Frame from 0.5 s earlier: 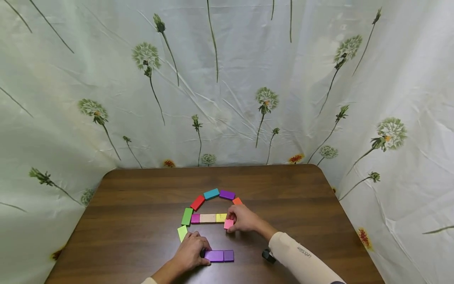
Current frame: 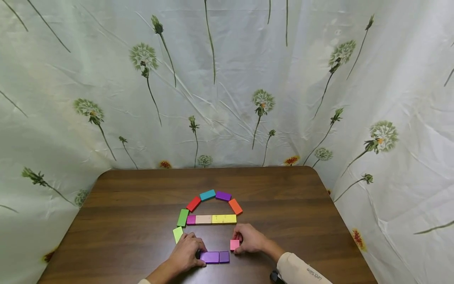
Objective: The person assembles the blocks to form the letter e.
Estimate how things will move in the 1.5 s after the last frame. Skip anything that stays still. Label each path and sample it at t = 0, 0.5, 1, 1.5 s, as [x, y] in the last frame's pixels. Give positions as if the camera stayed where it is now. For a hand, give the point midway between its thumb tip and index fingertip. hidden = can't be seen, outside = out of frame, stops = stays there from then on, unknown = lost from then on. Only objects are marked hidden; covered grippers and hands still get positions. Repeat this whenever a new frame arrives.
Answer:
pink cube block: [235, 245] [233, 253] stops
right hand: [232, 250] [230, 259] stops

